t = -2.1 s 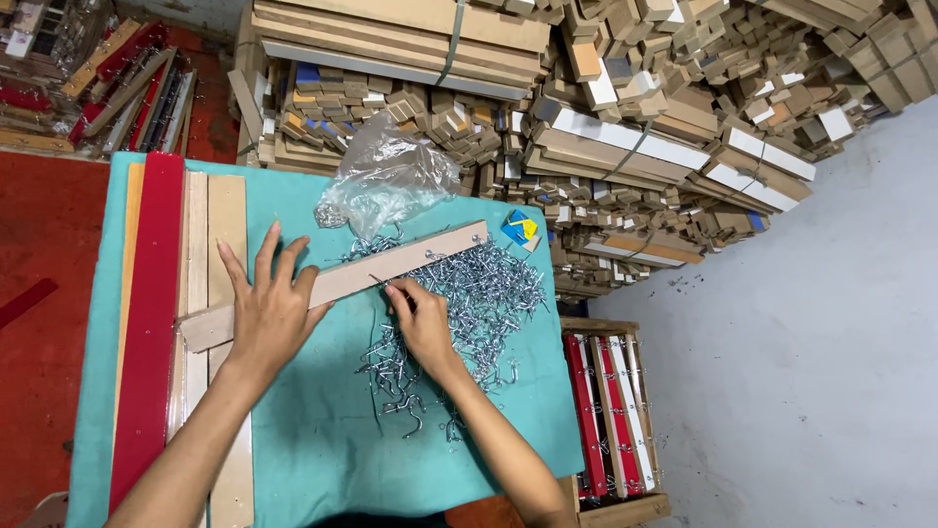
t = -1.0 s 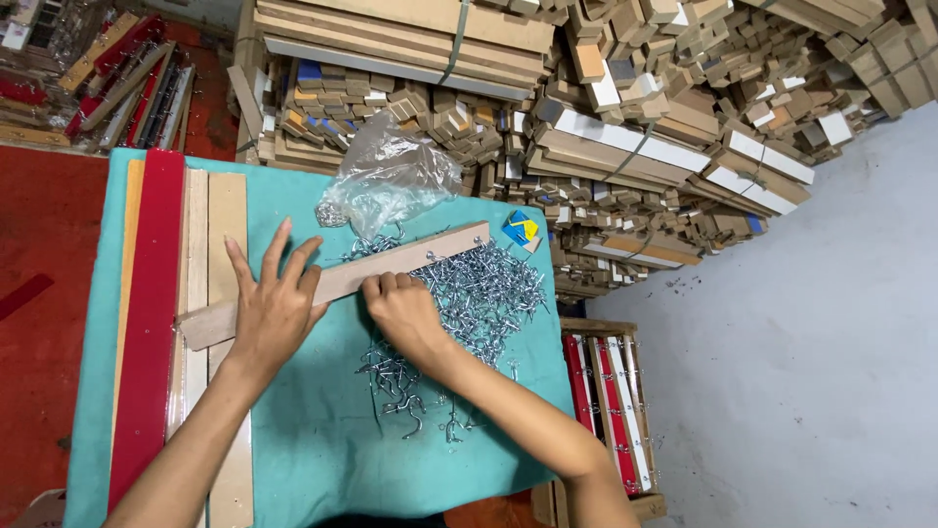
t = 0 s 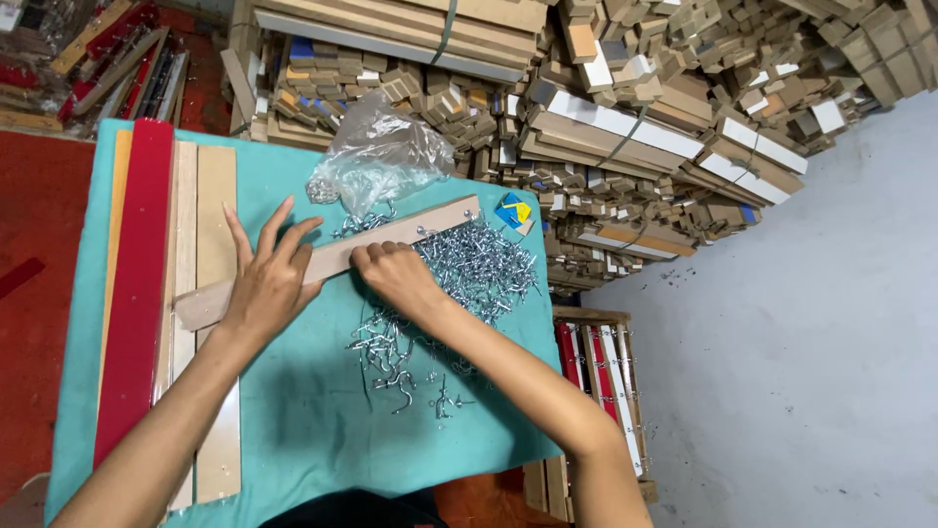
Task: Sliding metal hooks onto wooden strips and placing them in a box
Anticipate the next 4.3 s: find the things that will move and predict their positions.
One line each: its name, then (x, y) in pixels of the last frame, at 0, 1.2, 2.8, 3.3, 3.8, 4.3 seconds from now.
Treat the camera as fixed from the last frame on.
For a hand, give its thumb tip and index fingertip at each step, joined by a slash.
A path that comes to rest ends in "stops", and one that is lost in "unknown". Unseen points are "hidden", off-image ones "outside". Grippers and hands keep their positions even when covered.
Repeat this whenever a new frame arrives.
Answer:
left hand: (320, 274)/(311, 247) (318, 278)/(318, 249) (319, 284)/(323, 259) (318, 287)/(324, 263) (320, 289)/(329, 261) (323, 289)/(325, 256)
right hand: (371, 262)/(366, 259) (375, 266)/(373, 264) (365, 263)/(358, 276) (360, 261)/(355, 277) (354, 256)/(352, 271) (359, 270)/(367, 271)

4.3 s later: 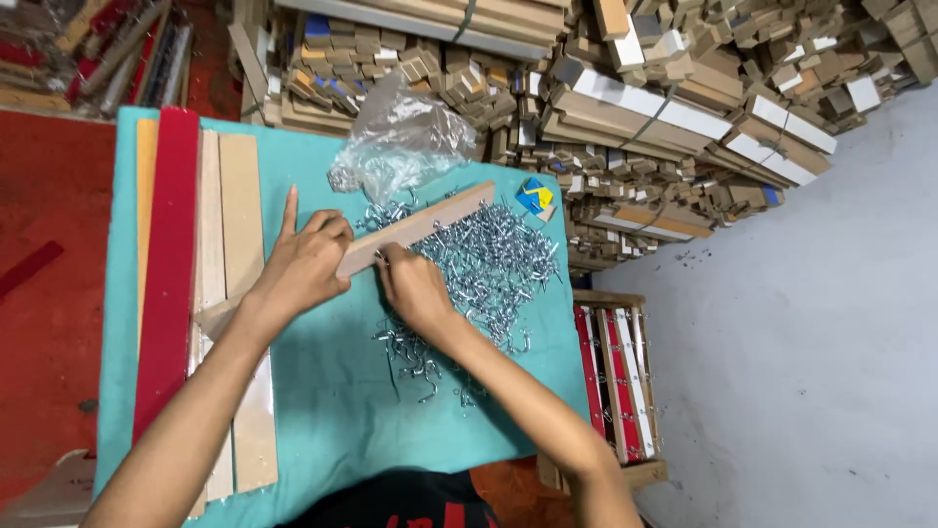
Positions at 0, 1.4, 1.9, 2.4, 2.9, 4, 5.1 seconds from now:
light wooden strip with hooks: (349, 258) (404, 232) (406, 230) (405, 234) stops
metal hook: (380, 255) (426, 229) (427, 227) (427, 226) (426, 232) stops
metal hook: hidden hidden (422, 273) (373, 267) (372, 273) stops
left hand: (344, 280)/(346, 247) (336, 292)/(312, 264) (333, 294)/(308, 264) (354, 288)/(327, 266) (356, 290)/(327, 269) (332, 304)/(310, 282) (331, 284)/(312, 283)
right hand: (379, 262)/(387, 262) (421, 303)/(420, 297) (422, 279)/(414, 278) (379, 277)/(390, 287) (383, 278)/(390, 289) (385, 293)/(394, 286) (352, 321)/(343, 303)

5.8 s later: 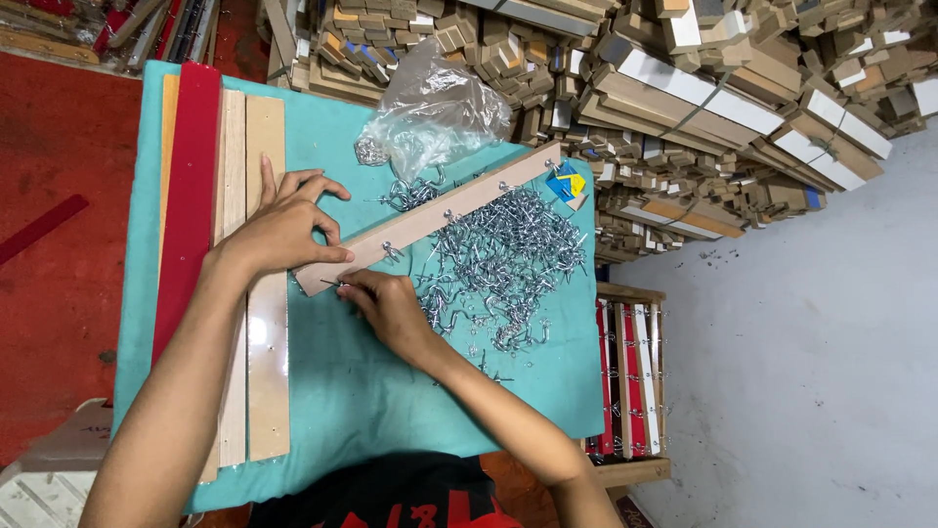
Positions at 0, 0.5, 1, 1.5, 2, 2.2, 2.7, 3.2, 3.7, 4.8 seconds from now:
glossy red strip: (185, 232) (185, 232) (185, 232) (185, 232) (185, 232) (185, 232) (185, 232) (185, 232) (185, 232) (105, 298)
metal hook: (391, 251) (390, 251) (390, 250) (391, 252) (392, 255) (391, 255) (391, 261) (402, 259) hidden (357, 258)
metal hook: (334, 283) (334, 280) hidden hidden hidden (320, 277) (325, 290) (325, 289) (317, 275) hidden
left hand: (349, 261)/(331, 259) (348, 260)/(332, 257) (350, 260)/(327, 258) (349, 260)/(328, 258) (348, 257)/(330, 255) (353, 260)/(332, 258) (351, 267)/(336, 264) (300, 173)/(290, 177) (287, 151)/(275, 124) (316, 189)/(337, 184)
right hand: (341, 289)/(337, 282) (344, 286)/(339, 279) (318, 298)/(319, 302) (325, 293)/(321, 301) (321, 274)/(322, 282) (308, 297)/(330, 297) (389, 266)/(395, 248) (388, 261)/(399, 260) (382, 244)/(395, 246) (151, 290)/(109, 293)

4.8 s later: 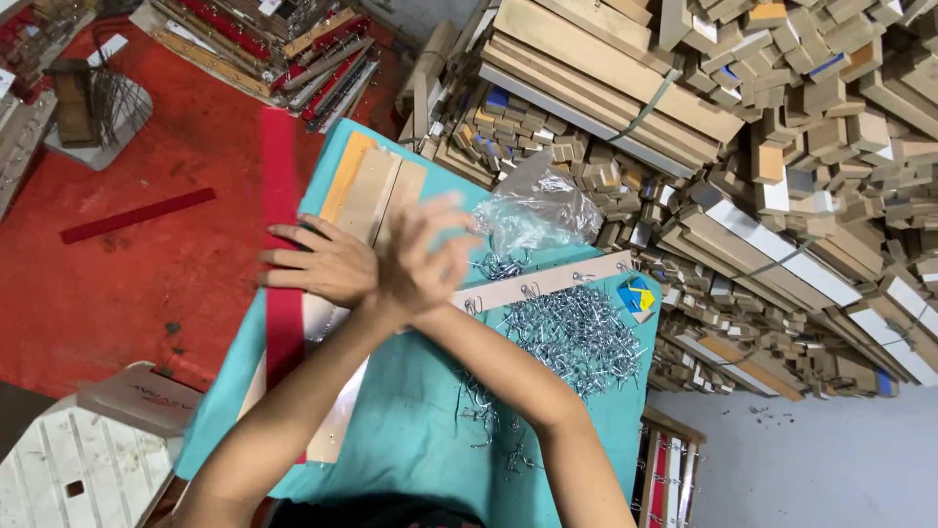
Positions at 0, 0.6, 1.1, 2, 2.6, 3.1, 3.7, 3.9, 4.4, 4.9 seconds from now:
light wooden strip with hooks: (513, 290) (513, 290) (513, 290) (535, 291) (521, 289) (487, 276) (456, 285) (452, 284) (435, 281) (434, 283)
glossy red strip: (283, 279) (354, 303) (352, 301) (366, 275) stops
metal hook: (472, 305) hidden hidden hidden (532, 291) (514, 311) (448, 305) (426, 302) (407, 297) (402, 301)
metal hook: hidden (415, 316) (415, 316) (472, 306) (461, 301) (419, 295) (336, 287) (332, 286) (316, 285) (316, 289)
left hand: (461, 244)/(475, 244) (381, 202)/(392, 194) (381, 227)/(390, 197) (466, 295)/(464, 277) (465, 318)/(458, 286) (413, 280)/(421, 258) (465, 314)/(481, 279) (492, 319)/(511, 286) (489, 299)/(484, 282) (488, 311)/(534, 297)
right hand: (290, 282)/(261, 275) (377, 289)/(359, 281) (383, 278)/(365, 259) (523, 294)/(533, 263) (537, 309)/(530, 267) (532, 272)/(522, 268) (518, 308)/(528, 284) (530, 354)/(535, 354) (526, 386)/(525, 383) (566, 328)/(562, 320)

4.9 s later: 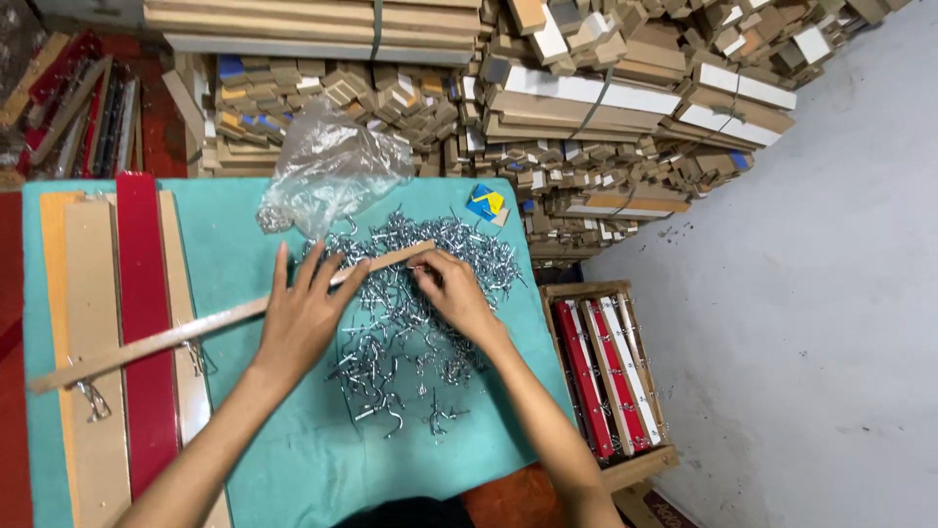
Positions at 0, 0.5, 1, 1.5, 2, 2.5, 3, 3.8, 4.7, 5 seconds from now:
light wooden strip with hooks: (239, 314) (230, 318) (220, 323) stops
left hand: (329, 303)/(366, 265) (334, 292)/(366, 262) (336, 278)/(349, 254) (335, 280)/(346, 264) (341, 280)/(347, 264) stops
right hand: (415, 276)/(407, 271) (394, 260)/(389, 258) (397, 266)/(392, 268) (393, 263)/(383, 267) (388, 268)/(380, 256) (398, 260)/(389, 262) (386, 264)/(389, 265) (395, 261)/(390, 261) (392, 263)/(394, 266) (385, 261)/(393, 266)

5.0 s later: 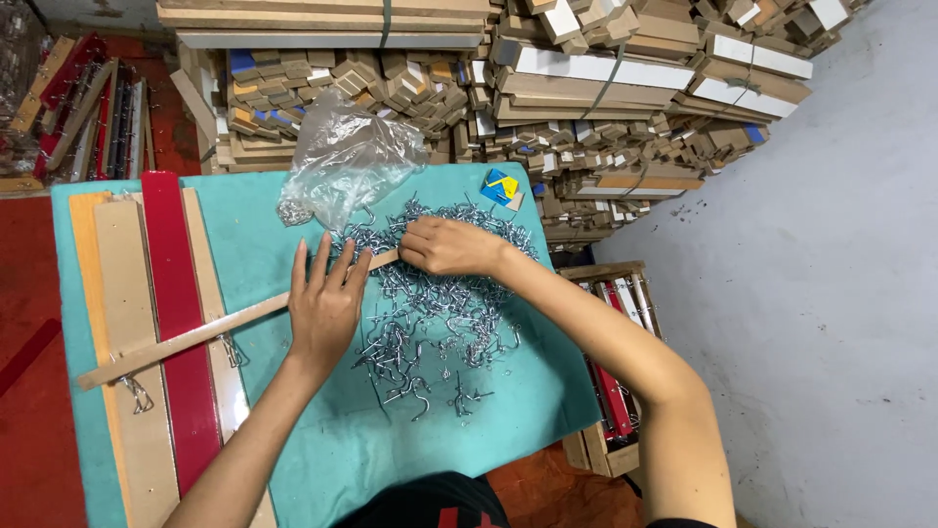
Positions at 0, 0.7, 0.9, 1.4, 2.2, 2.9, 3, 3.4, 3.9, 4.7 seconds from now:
left hand: (366, 272)/(369, 252) (360, 274)/(331, 271) (362, 272)/(330, 272) (361, 271)/(328, 270) (361, 271)/(328, 272) (363, 271)/(328, 273) (364, 271)/(329, 273) (366, 274)/(331, 274) (363, 275)/(329, 275) (323, 298)/(307, 277)
right hand: (406, 249)/(414, 253) (422, 247)/(412, 250) (434, 249)/(421, 251) (420, 249)/(406, 249) (418, 251)/(412, 254) (424, 256)/(418, 256) (417, 256)/(418, 260) (411, 256)/(414, 271) (417, 245)/(409, 248) (416, 258)/(416, 242)

